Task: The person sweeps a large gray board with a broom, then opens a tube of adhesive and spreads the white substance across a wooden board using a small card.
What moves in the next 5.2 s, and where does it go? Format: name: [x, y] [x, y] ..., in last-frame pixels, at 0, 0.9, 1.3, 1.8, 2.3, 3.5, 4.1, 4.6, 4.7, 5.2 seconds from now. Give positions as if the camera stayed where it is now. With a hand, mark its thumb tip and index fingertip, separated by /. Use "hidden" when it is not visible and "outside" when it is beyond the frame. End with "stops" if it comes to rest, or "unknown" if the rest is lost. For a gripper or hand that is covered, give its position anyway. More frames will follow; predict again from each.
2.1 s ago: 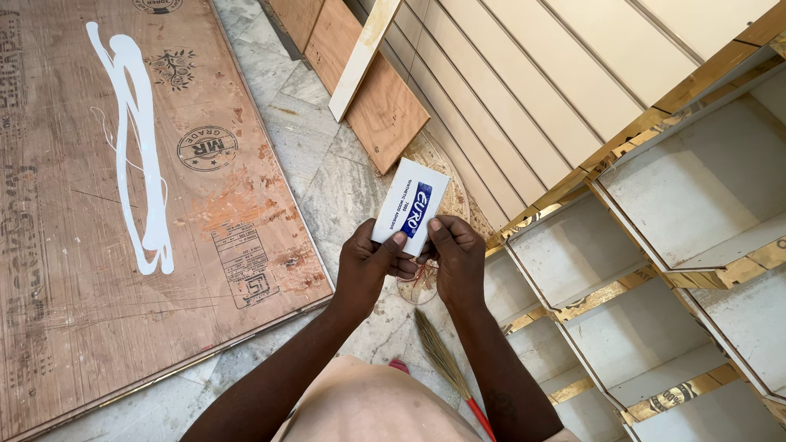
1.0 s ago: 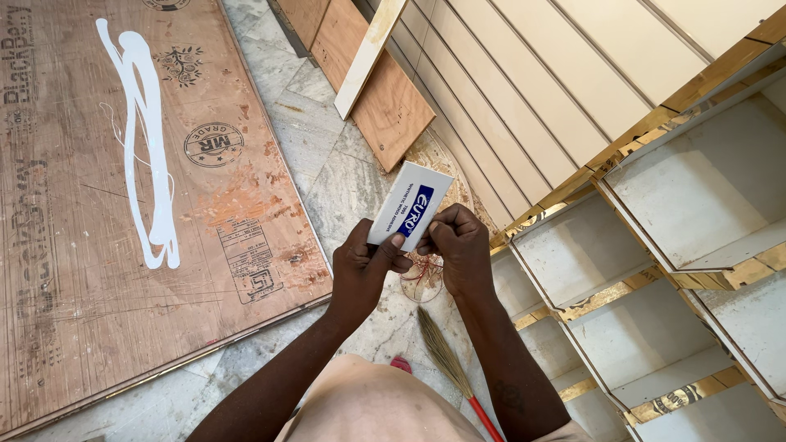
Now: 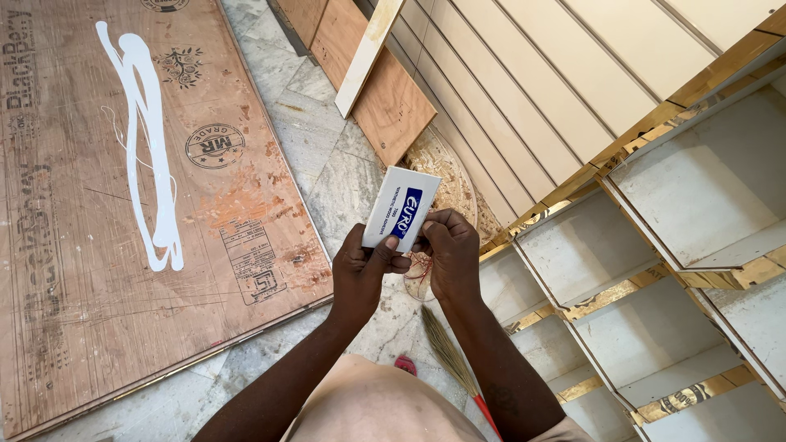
small white card with blue logo: [402, 210] [395, 225] [391, 225] [378, 236] [371, 243] [338, 307] [336, 325] [344, 366] [345, 362] [307, 370]
left hand: [391, 239]/[390, 237] [394, 251]/[396, 237] [391, 250]/[393, 245] [393, 255]/[388, 245] [387, 254]/[385, 247] [327, 309]/[338, 307] [310, 364]/[312, 333] [243, 434]/[239, 435] [246, 439]/[243, 441] [190, 421]/[193, 419]
right hand: [428, 223]/[424, 223] [424, 223]/[419, 217] [426, 221]/[416, 219] [408, 231]/[405, 227] [407, 233]/[403, 230] [331, 326]/[348, 312] [334, 326]/[333, 326] [337, 362]/[344, 373] [339, 358]/[350, 366] [296, 358]/[306, 352]

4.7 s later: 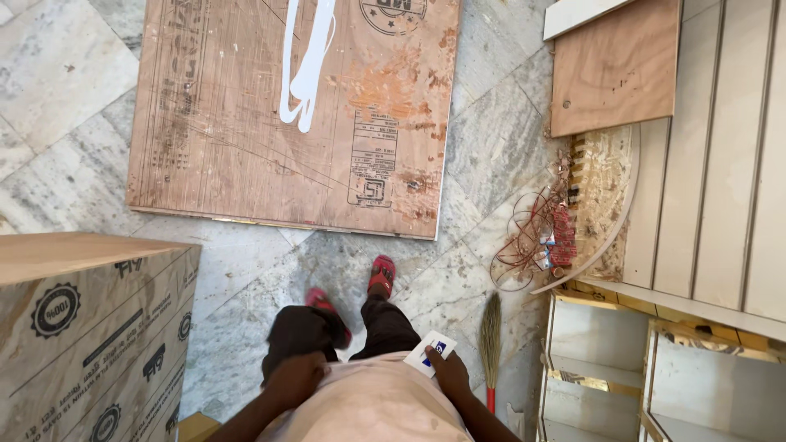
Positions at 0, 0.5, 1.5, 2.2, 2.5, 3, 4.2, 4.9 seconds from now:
small white card with blue logo: [430, 354] [399, 348] [435, 244] [385, 165] [363, 141] [336, 117] [353, 66] outside
left hand: [325, 375]/[320, 372] [284, 329]/[284, 323] [379, 182]/[372, 159] [338, 252]/[344, 244] [308, 179]/[308, 165] [251, 135]/[241, 124] outside outside
right hand: [428, 350]/[430, 357] [393, 332]/[401, 324] [428, 247]/[437, 240] [381, 169]/[385, 165] [363, 146]/[363, 141] [338, 113]/[341, 124] [354, 65]/[363, 66] outside

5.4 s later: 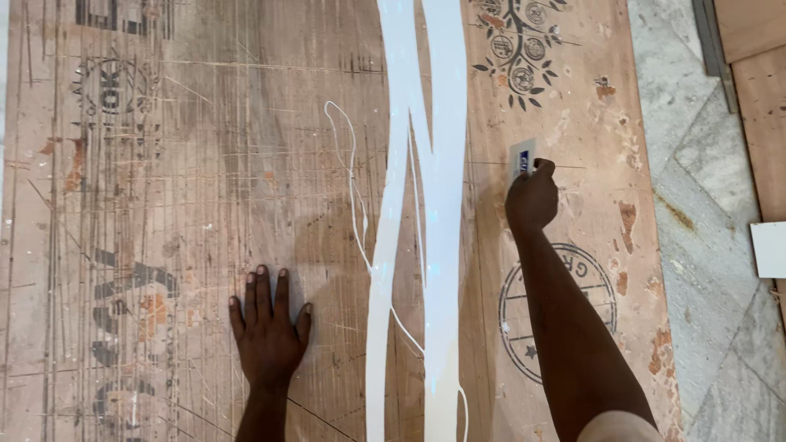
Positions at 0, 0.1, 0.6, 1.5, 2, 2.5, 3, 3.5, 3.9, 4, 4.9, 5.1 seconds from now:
small white card with blue logo: [522, 165] [518, 162] [355, 115] [291, 168] [578, 246] [310, 150] [147, 254] [498, 184] [641, 322] [645, 342] [179, 152] [57, 257]
left hand: [306, 302]/[281, 272] [305, 301]/[280, 271] [307, 303]/[280, 270] [309, 304]/[281, 270] [304, 299]/[279, 267] [309, 303]/[281, 271] [311, 305]/[283, 271] [302, 300]/[277, 268] [288, 297]/[266, 267] [293, 308]/[268, 279] [314, 426]/[286, 387] [317, 425]/[290, 388]
right hand: [525, 173]/[539, 165] [518, 173]/[524, 171] [355, 124]/[362, 121] [301, 163]/[293, 169] [580, 254]/[579, 248] [296, 162]/[315, 166] [152, 261]/[138, 257] [508, 178]/[490, 175] [654, 339]/[640, 315] [649, 364]/[650, 347] [188, 176]/[192, 156] [75, 255]/[63, 250]

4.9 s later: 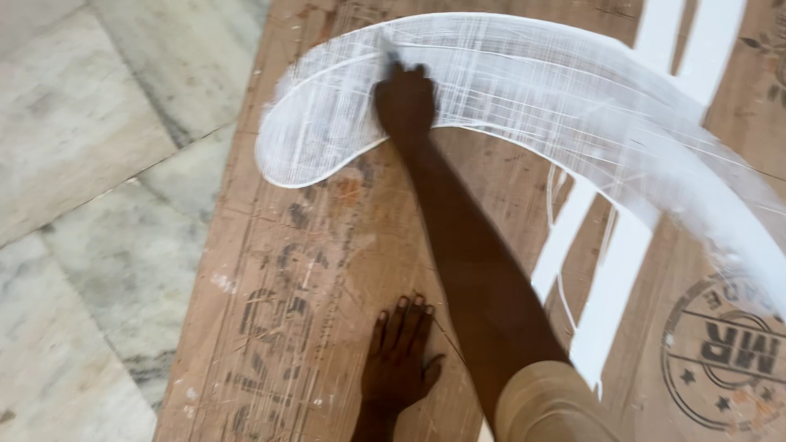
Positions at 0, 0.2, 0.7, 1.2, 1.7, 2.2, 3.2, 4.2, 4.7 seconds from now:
small white card with blue logo: [389, 59] [269, 124] [576, 175] outside [574, 158] [315, 184] outside [428, 232] [754, 417]
left hand: [440, 356]/[423, 310] [443, 356]/[423, 313] [435, 348]/[421, 305] [432, 348]/[420, 306] [437, 354]/[424, 311] [433, 354]/[423, 318] [423, 339]/[414, 305] [428, 346]/[424, 314] [422, 332]/[416, 308]
right hand: [389, 85]/[397, 67] [284, 127]/[273, 120] [601, 168]/[581, 167] outside [555, 171]/[562, 173] [326, 175]/[317, 178] [776, 413]/[774, 429] [436, 224]/[429, 232] outside/[754, 423]

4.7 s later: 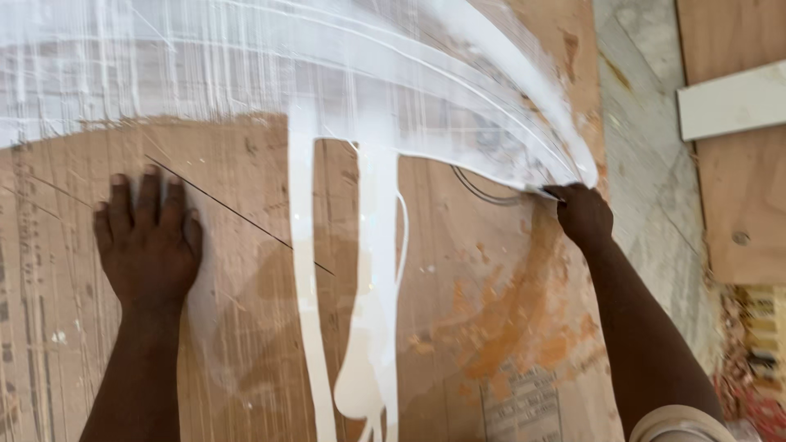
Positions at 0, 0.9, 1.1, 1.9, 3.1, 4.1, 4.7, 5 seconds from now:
small white card with blue logo: [549, 193] outside outside [551, 234] [319, 145] [254, 157] [571, 257] [580, 274]
left hand: [193, 207]/[174, 181] [234, 387]/[208, 348] [228, 388]/[207, 349] [228, 385]/[209, 347] [225, 389]/[198, 355] [221, 385]/[204, 349] [499, 359]/[504, 312] [536, 384]/[541, 343]
right hand: [572, 212]/[551, 198] outside outside/[0, 181] [557, 240]/[560, 239] [302, 140]/[314, 148] [262, 151]/[251, 148] [590, 265]/[584, 256] [589, 256]/[590, 267]

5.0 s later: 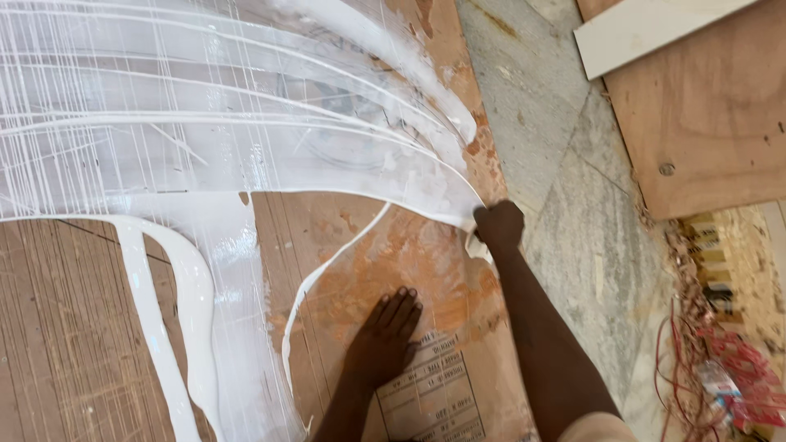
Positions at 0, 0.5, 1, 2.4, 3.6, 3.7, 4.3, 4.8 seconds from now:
small white card with blue logo: [478, 228] [168, 164] [460, 211] [235, 238] [147, 133] [46, 137] outside [323, 128]
left hand: [422, 344]/[420, 301] [419, 346]/[416, 309] [420, 325]/[418, 295] [167, 359]/[71, 351] [124, 395]/[97, 365] [104, 398]/[73, 375] [91, 385]/[61, 373] [75, 386]/[37, 376]
right hand: [481, 208]/[487, 219] [192, 159]/[192, 155] [476, 218]/[469, 213] [243, 236]/[236, 238] [132, 139]/[156, 151] [30, 143]/[67, 147] outside [337, 120]/[331, 120]

